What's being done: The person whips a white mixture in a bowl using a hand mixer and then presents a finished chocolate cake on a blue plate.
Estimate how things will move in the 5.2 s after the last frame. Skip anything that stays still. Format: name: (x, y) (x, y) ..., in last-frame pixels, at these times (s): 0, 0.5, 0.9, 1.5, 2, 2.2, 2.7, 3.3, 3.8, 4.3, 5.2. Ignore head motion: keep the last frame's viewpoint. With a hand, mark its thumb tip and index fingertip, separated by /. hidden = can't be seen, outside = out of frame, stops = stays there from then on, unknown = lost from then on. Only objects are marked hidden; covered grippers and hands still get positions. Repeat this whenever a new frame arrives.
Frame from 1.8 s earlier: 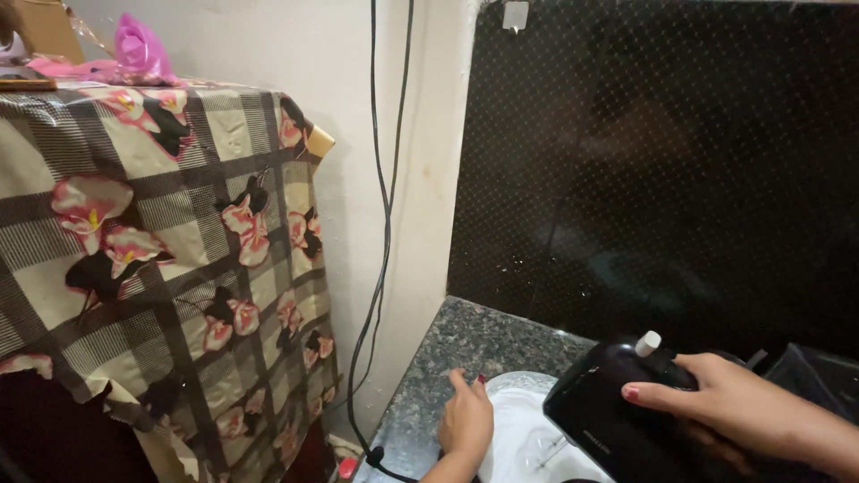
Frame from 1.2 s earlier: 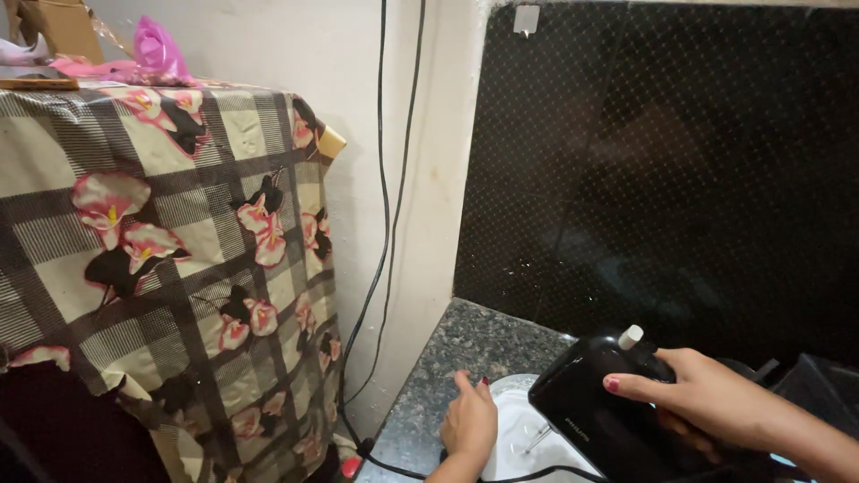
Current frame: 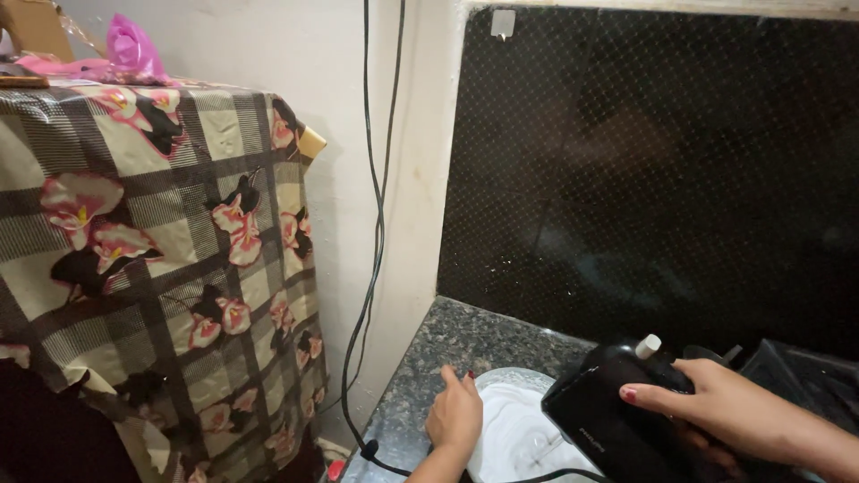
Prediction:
black electric hand mixer: (620, 416) (598, 403) (583, 386) (596, 382) (605, 397) (623, 402) (595, 378) (619, 393) (603, 380) (594, 399) (600, 400)
left hand: (469, 377)/(451, 377) (469, 379)/(454, 378) (468, 376)/(450, 374) (471, 374)/(450, 375) (471, 371)/(449, 374) (470, 370)/(447, 372) (470, 373)/(446, 374) (492, 351)/(463, 337) (453, 386)/(432, 409) (461, 358)/(441, 374) (480, 362)/(459, 372)
right hand: (633, 391)/(688, 429) (604, 376)/(652, 411) (574, 356)/(615, 386) (596, 354)/(634, 380) (611, 367)/(655, 394) (633, 384)/(675, 402) (590, 350)/(622, 360) (632, 381)/(658, 380) (598, 355)/(625, 351) (611, 382)/(630, 386) (602, 376)/(649, 412)

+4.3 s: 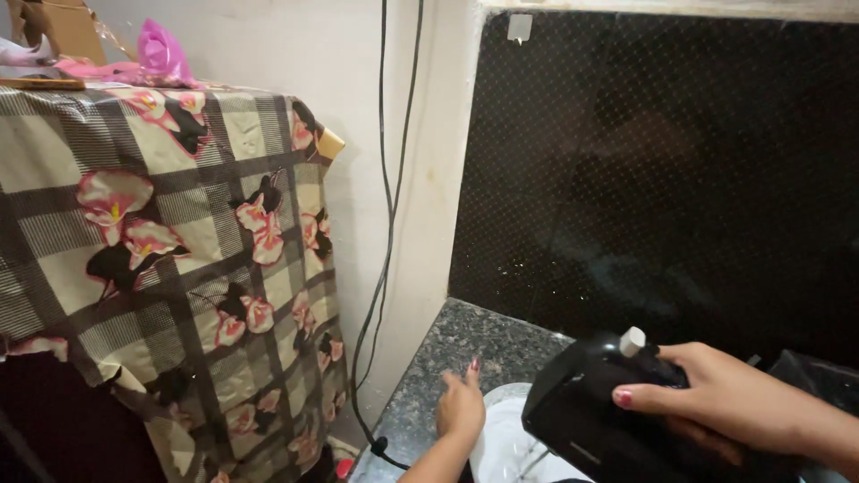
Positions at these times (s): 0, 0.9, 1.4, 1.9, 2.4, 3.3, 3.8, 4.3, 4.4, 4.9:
black electric hand mixer: (605, 412) (612, 413) (627, 414) (629, 431) (677, 454) (688, 463) (660, 464) (602, 436) (601, 429) (607, 433)
left hand: (470, 363)/(450, 379) (489, 369)/(467, 377) (490, 370)/(469, 378) (509, 336)/(496, 338) (648, 388)/(616, 356) outside/(628, 367) (680, 451)/(636, 353) (622, 391)/(605, 324) (627, 379)/(611, 316) (628, 398)/(608, 329)
right hand: (623, 395)/(643, 399) (614, 389)/(663, 427) (624, 378)/(684, 424) (630, 389)/(658, 423) (663, 352)/(633, 392) (738, 379)/(663, 369) (742, 398)/(681, 380) (721, 397)/(703, 385) (694, 401)/(677, 393) (677, 430)/(655, 414)

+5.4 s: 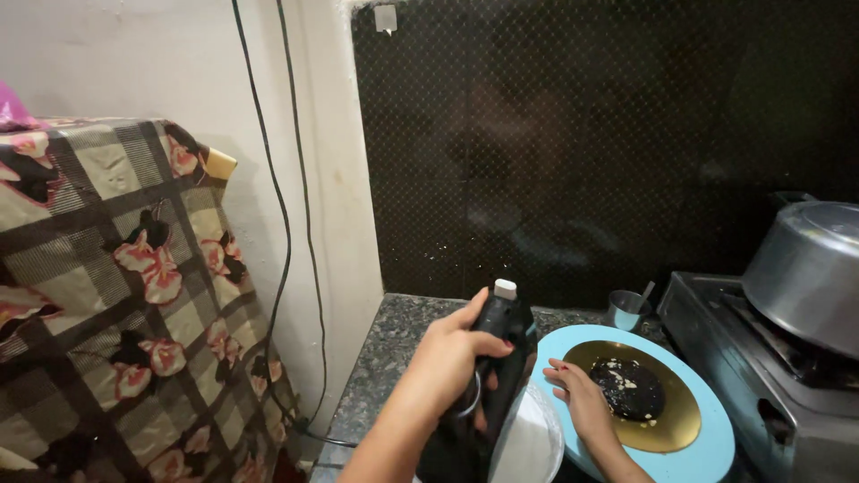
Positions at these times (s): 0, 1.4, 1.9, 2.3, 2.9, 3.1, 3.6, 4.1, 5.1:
black electric hand mixer: (486, 389) (518, 391) (522, 411) (488, 410) (436, 388) (440, 377) (477, 357) (511, 388) (436, 398)
left hand: (501, 349)/(490, 289) (533, 357)/(514, 292) (533, 404)/(510, 319) (500, 411)/(477, 332) (445, 339)/(432, 288) (449, 318)/(433, 276) (497, 298)/(469, 251) (527, 353)/(498, 283) (449, 359)/(427, 298)

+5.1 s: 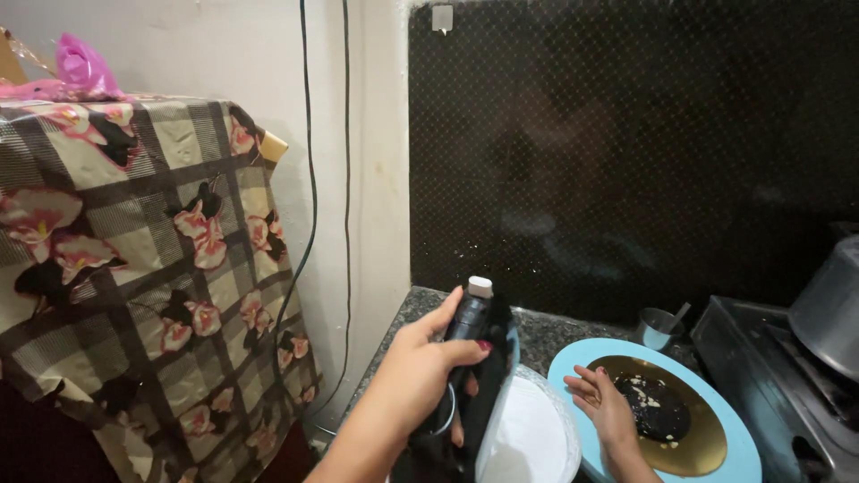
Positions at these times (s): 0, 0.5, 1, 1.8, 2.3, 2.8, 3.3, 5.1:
black electric hand mixer: (464, 389) (501, 361) (534, 378) (490, 394) (497, 383) (525, 392) stops
left hand: (483, 353)/(465, 290) (525, 309)/(497, 256) (551, 348)/(526, 276) (502, 368)/(490, 301) (515, 339)/(507, 285) (538, 375)/(510, 307) (539, 363)/(502, 316) (447, 466)/(460, 468)
right hand: (604, 369)/(575, 370) (607, 370)/(578, 374) (603, 370)/(573, 372) (605, 369)/(575, 372) (606, 373)/(577, 375) (601, 362)/(582, 362) (552, 328)/(549, 315) (534, 362)/(567, 369)

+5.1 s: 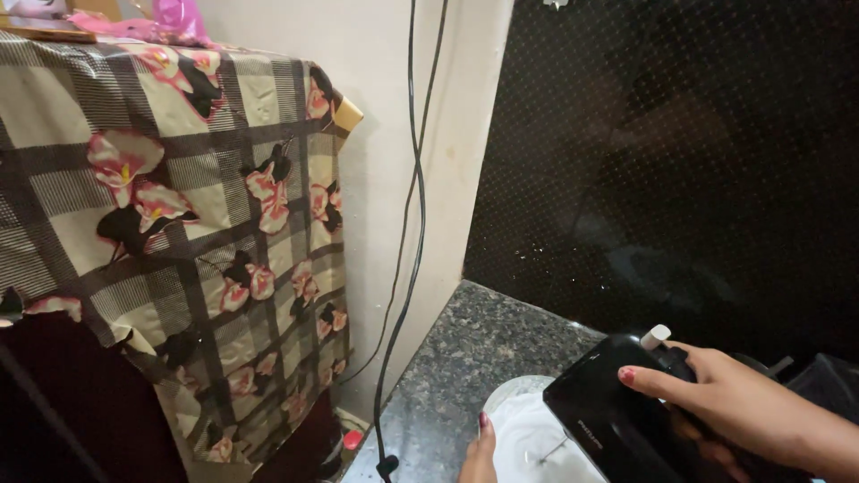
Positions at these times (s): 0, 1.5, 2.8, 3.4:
black electric hand mixer: (621, 409) (618, 385) (642, 392) (616, 385)
left hand: (484, 459)/(494, 463) (485, 355)/(488, 347) (469, 371)/(464, 376) (492, 350)/(467, 348)
right hand: (632, 379)/(667, 395) (625, 352)/(644, 363) (665, 367)/(681, 362) (636, 364)/(659, 366)

